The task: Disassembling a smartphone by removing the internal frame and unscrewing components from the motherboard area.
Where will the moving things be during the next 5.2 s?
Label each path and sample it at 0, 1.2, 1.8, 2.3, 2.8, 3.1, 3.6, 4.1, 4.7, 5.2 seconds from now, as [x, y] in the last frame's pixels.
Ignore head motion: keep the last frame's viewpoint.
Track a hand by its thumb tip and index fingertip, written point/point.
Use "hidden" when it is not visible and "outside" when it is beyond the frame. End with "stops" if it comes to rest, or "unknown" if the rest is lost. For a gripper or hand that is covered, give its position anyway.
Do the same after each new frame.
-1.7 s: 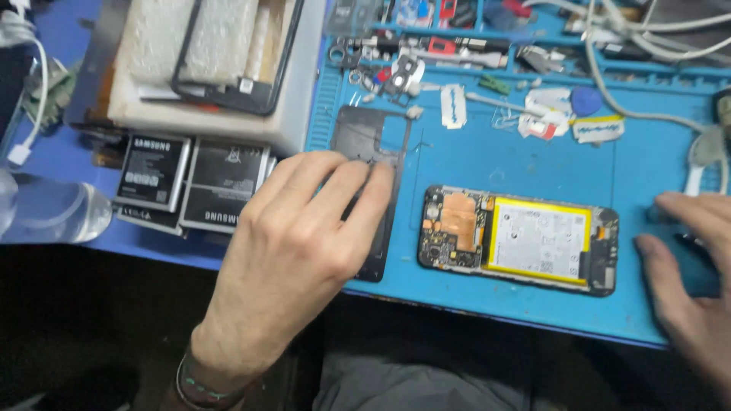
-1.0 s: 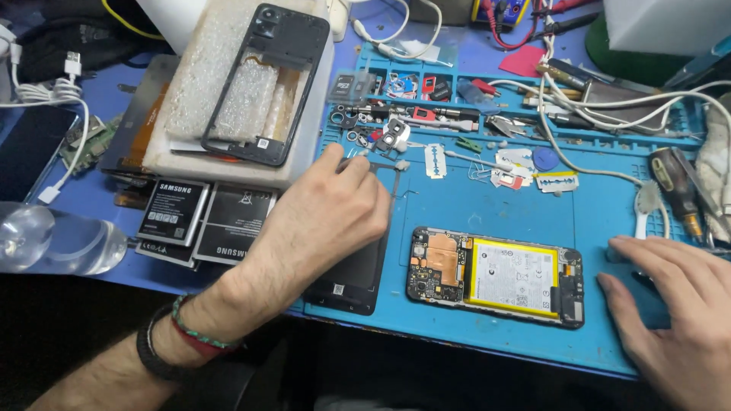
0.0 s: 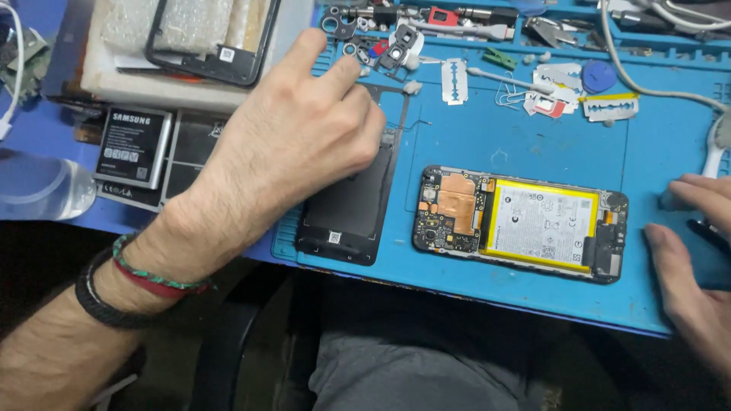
black precision screwdriver: [699, 228] hidden outside outside [679, 225] [683, 225] [700, 228] outside outside [695, 239]
left hand: [341, 95]/[341, 126] [349, 132]/[348, 158] [582, 321]/[589, 255] [568, 256]/[589, 261] [569, 260]/[589, 257] [572, 262]/[588, 256] [656, 250]/[672, 243] [651, 243]/[677, 225] [562, 213]/[595, 223] [574, 199]/[583, 235]

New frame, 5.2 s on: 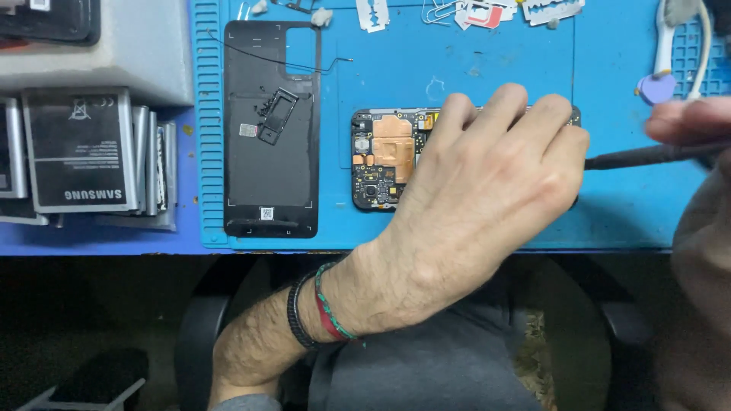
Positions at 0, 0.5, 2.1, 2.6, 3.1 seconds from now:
left hand: [526, 130]/[538, 169] [514, 127]/[533, 174] [464, 144]/[469, 162] [223, 146]/[237, 165] [358, 188]/[315, 136]
right hand: [720, 147]/[689, 82] [714, 155]/[705, 125] unknown

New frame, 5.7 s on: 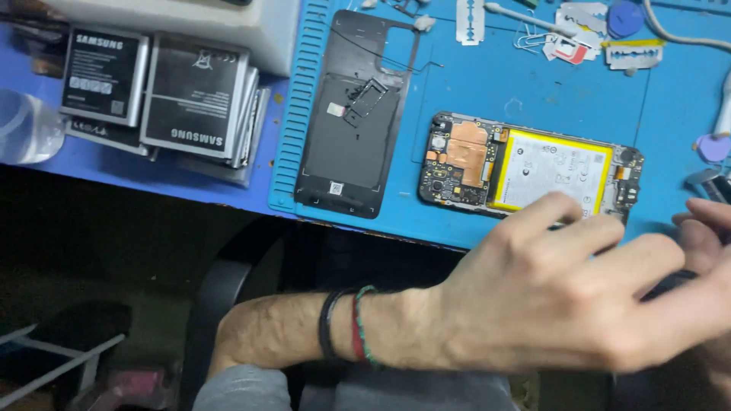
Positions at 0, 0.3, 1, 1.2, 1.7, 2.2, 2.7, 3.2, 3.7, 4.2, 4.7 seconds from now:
black loudspeaker module: hidden [378, 164] [346, 162] stops
small charging port circuit board: [629, 183] [629, 183] [629, 183] [629, 183] [629, 183] [626, 181] [624, 182] [625, 186] [622, 191] stops
left hand: [628, 251]/[689, 258] [399, 183]/[408, 179] [503, 258]/[493, 233] [612, 248]/[617, 231] [604, 275]/[630, 198] [613, 259]/[619, 201] [615, 237]/[619, 201] [615, 223]/[623, 202] [605, 213]/[608, 207] [607, 231]/[612, 201] [633, 269]/[618, 201]

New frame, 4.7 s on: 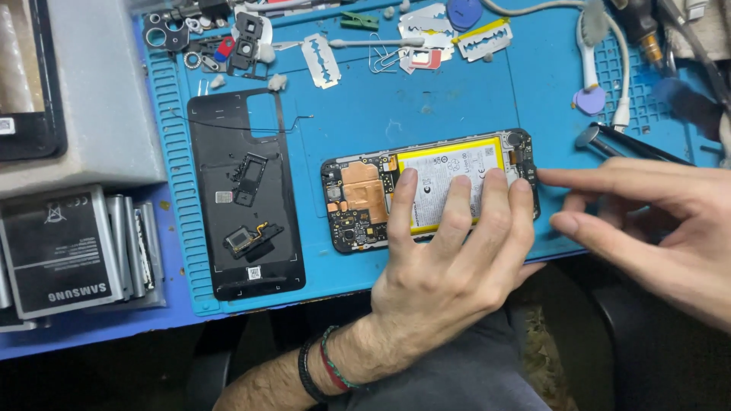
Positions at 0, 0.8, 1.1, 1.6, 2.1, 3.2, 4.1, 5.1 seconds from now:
small charging port circuit board: [528, 166] [528, 166] [528, 166] [531, 170] [587, 119] [441, 107] [422, 107] [422, 107]
left hand: [555, 251]/[520, 187] [535, 239]/[512, 191] [536, 241]/[515, 186] [535, 240]/[513, 186] [526, 229]/[511, 196] [516, 231]/[509, 194] [491, 344]/[484, 334] [358, 277]/[367, 253]
right hand: [556, 220]/[536, 175] [558, 169]/[565, 166] [551, 202]/[540, 163] [541, 182]/[542, 171] [594, 120]/[597, 128] [456, 99]/[462, 83] [514, 197]/[517, 187] [400, 199]/[375, 120]

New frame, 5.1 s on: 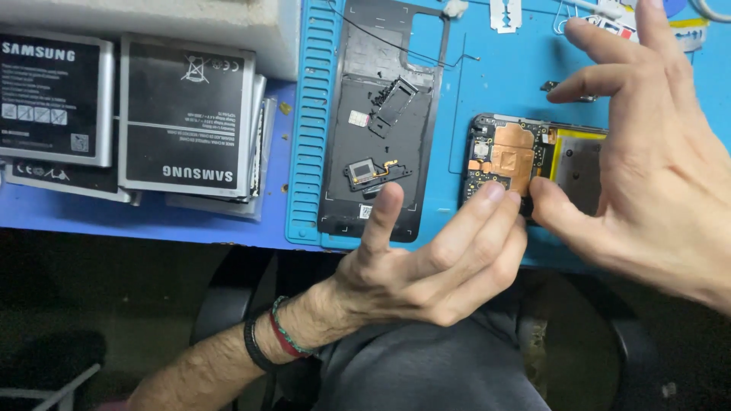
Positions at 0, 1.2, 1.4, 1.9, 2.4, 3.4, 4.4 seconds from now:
left hand: [515, 247]/[517, 225] [511, 244]/[503, 240] [518, 265]/[514, 223] [521, 275]/[517, 214] [523, 278]/[518, 215] [525, 284]/[530, 212] [542, 281]/[540, 212]
right hand: [546, 179]/[571, 84] [542, 180]/[547, 90] [534, 180]/[544, 89] [521, 175]/[536, 83] [519, 172]/[530, 84] [509, 160]/[524, 97] [574, 240]/[549, 181]

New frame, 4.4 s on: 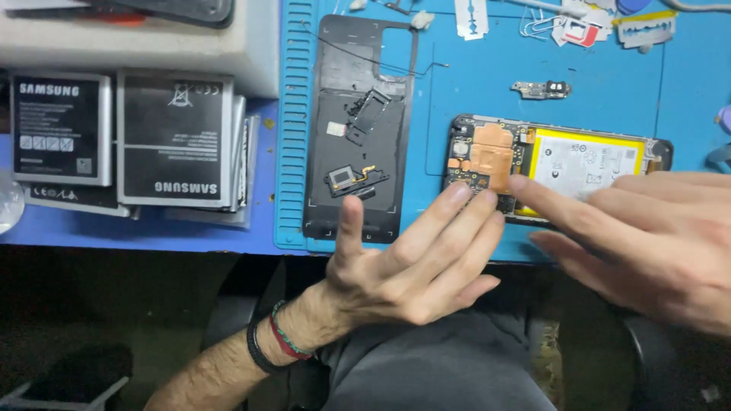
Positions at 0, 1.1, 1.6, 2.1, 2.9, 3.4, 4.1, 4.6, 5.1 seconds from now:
black precision screwdriver: hidden hidden outside outside outside [705, 168] [601, 155] [574, 158] [577, 176]
left hand: [503, 279]/[500, 213] [467, 271]/[478, 255] [469, 261]/[479, 254] [479, 259]/[483, 251] [479, 268]/[486, 258] [470, 251]/[478, 247] [468, 249]/[473, 235] [456, 253]/[472, 230] [466, 247]/[472, 228]
right hand: [548, 238]/[516, 181] [593, 401]/[615, 375] [686, 180]/[702, 238] outside outside unknown

